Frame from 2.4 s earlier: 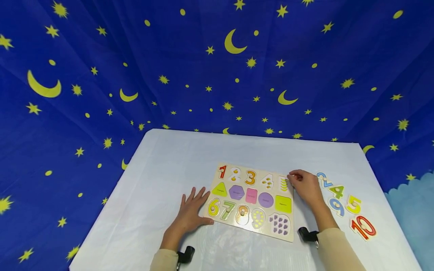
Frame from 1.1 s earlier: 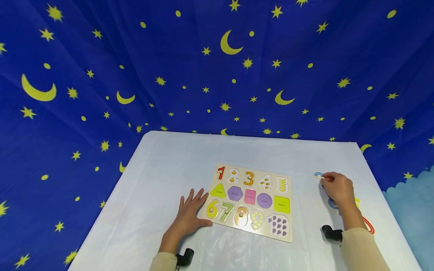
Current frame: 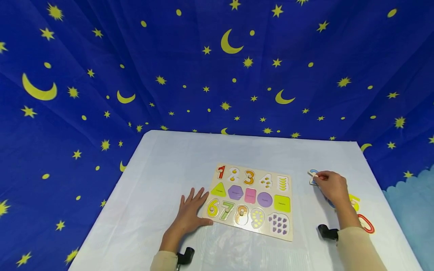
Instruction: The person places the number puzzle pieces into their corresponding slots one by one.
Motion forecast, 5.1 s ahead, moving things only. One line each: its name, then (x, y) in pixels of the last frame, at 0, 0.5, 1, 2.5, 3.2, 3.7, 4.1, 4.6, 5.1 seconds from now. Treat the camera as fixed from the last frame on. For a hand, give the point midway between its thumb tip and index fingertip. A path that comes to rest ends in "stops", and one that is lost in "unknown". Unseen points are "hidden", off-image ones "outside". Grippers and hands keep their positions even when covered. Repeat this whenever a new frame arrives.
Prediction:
blue number 2 puzzle piece: (313, 177) (303, 174) (295, 172) (275, 172) (264, 174) (258, 173) (251, 173) (243, 174) (236, 175)
right hand: (315, 177) (305, 174) (296, 171) (277, 172) (264, 173) (258, 173) (252, 173) (244, 174) (236, 175)

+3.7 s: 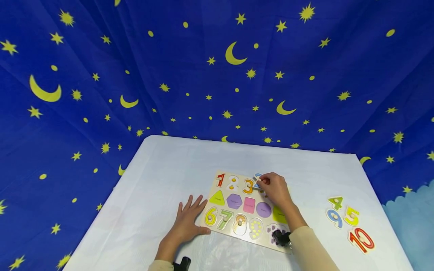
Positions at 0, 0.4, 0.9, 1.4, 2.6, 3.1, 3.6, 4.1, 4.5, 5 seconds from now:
blue number 2 puzzle piece: (258, 181) (251, 181) (243, 182) (236, 182) stops
right hand: (257, 181) (252, 181) (243, 182) (236, 183) (232, 182) (239, 183) (249, 187) (256, 186) (260, 187) (268, 190)

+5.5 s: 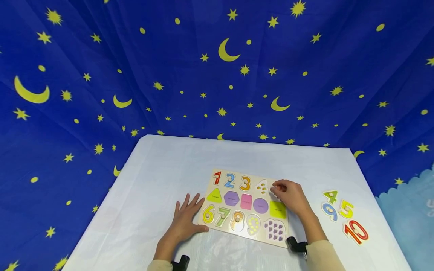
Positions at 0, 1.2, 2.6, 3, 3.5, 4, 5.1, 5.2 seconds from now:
blue number 9 puzzle piece: (330, 211) (330, 211) (330, 211) (331, 210) (330, 210) (326, 209) (305, 210) (304, 210)
right hand: (271, 188) (297, 194) (321, 209) (329, 212) (333, 211) (328, 210) (306, 209) (305, 210)

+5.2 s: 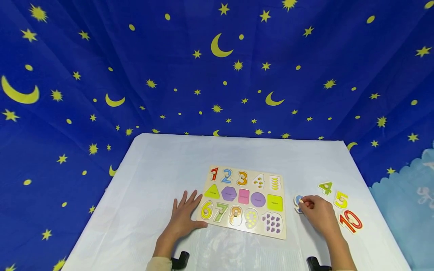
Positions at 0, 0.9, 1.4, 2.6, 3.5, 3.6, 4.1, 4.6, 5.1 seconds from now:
blue number 9 puzzle piece: (299, 203) (282, 203) (268, 207) (251, 216) stops
right hand: (300, 203) (283, 204) (269, 208) (251, 216) (254, 215) (256, 213) (273, 209) (289, 209) (294, 210)

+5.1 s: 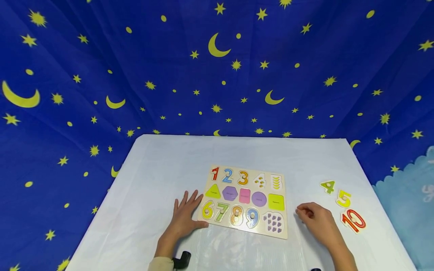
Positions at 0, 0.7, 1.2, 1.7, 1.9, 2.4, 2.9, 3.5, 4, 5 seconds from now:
red number 10 puzzle piece: (353, 221) (353, 221) (353, 221) (353, 221) (353, 221) (353, 221) (352, 219) (351, 219) (348, 219) (320, 215)
right hand: (295, 210) (305, 212) (314, 214) (328, 215) (332, 214) (348, 217) (351, 222) (353, 223) (352, 221) (321, 216)

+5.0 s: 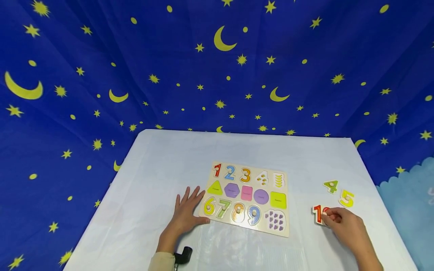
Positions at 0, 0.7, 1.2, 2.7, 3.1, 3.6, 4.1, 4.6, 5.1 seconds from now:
red number 10 puzzle piece: (323, 215) (303, 213) (291, 214) (274, 219) stops
right hand: (324, 216) (304, 215) (292, 215) (273, 220) (273, 221) (279, 216) (308, 212) (333, 207) (351, 198)

